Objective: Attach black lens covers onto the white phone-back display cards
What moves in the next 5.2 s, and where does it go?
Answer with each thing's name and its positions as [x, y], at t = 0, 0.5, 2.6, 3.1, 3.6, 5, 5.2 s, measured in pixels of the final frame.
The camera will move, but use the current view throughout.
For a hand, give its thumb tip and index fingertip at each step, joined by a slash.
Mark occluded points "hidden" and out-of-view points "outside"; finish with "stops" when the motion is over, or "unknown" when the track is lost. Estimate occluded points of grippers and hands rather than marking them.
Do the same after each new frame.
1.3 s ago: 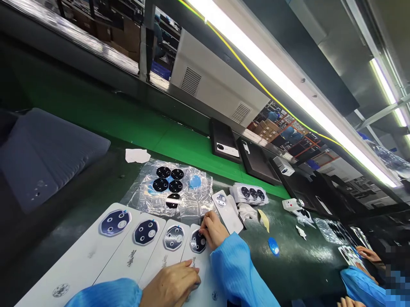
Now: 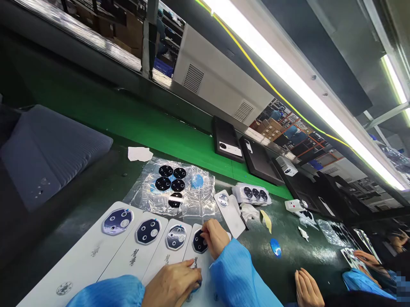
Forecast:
bunch of blue protective films: [195, 286] [192, 290] hidden hidden [173, 278] [171, 274] [170, 274]
round blue lens film: [200, 242] [196, 265] hidden hidden hidden hidden hidden
round blue lens film: [175, 238] [175, 238] [175, 238] [175, 238] [175, 238] [171, 249] [186, 272]
right hand: [205, 230]/[200, 232] [204, 262]/[204, 264] [274, 177]/[266, 173] [275, 221]/[262, 219] [189, 235]/[183, 235] [184, 251]/[179, 255] [200, 256]/[196, 264]

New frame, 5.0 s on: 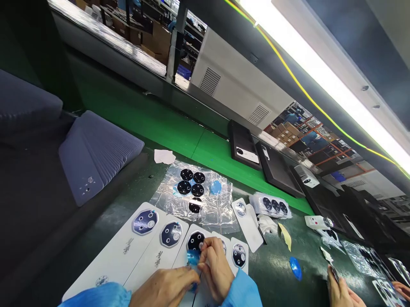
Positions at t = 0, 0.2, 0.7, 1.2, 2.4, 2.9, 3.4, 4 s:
bunch of blue protective films: [193, 285] [193, 285] [169, 277] [164, 274] hidden hidden [162, 278] [135, 258]
round blue lens film: [193, 258] [210, 287] hidden hidden hidden hidden hidden hidden
round blue lens film: [171, 235] [171, 235] [171, 235] [171, 235] [171, 235] [169, 234] [178, 264] hidden
left hand: [193, 282]/[198, 296] [192, 280]/[197, 291] [181, 270]/[186, 271] [162, 270]/[172, 276] unknown
right hand: [205, 261]/[201, 266] [225, 272]/[219, 279] [190, 250]/[185, 252] [182, 227]/[177, 223] [183, 219]/[176, 220] [180, 229]/[168, 234] [196, 255]/[193, 252] [169, 231]/[155, 224]

